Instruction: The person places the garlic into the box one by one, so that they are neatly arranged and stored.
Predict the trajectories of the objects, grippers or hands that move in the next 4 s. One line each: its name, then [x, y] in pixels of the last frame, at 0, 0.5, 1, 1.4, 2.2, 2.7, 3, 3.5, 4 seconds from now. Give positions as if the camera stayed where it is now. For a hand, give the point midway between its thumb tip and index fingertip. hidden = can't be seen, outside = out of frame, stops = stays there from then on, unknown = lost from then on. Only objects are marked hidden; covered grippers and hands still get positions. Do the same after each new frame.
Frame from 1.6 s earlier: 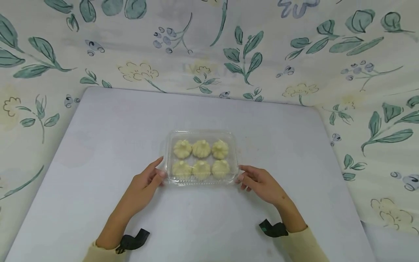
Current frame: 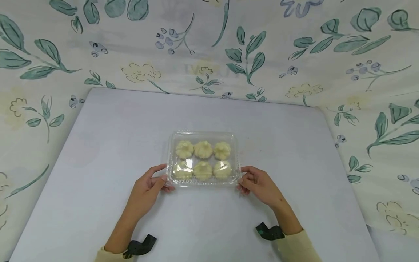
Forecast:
clear plastic box of garlic: [203, 159] [203, 159] [203, 159] [203, 159] [204, 158] [204, 156] [204, 153] [204, 150] [205, 148]
left hand: [163, 171] [163, 172] [162, 171] [162, 171] [163, 171] [163, 167] [163, 164] [163, 160] [164, 158]
right hand: [234, 176] [234, 177] [235, 176] [235, 176] [236, 176] [235, 175] [235, 172] [235, 168] [235, 166]

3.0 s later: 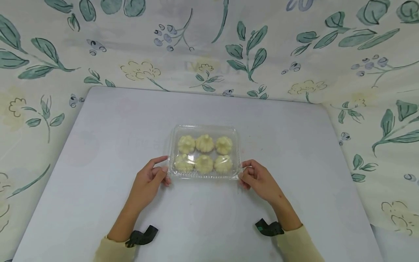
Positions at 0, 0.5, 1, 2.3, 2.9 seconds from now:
clear plastic box of garlic: [205, 152] [205, 149] [205, 147] [207, 136] [208, 134]
left hand: [163, 163] [163, 160] [164, 157] [167, 145] [169, 143]
right hand: [236, 171] [235, 167] [236, 165] [236, 153] [237, 150]

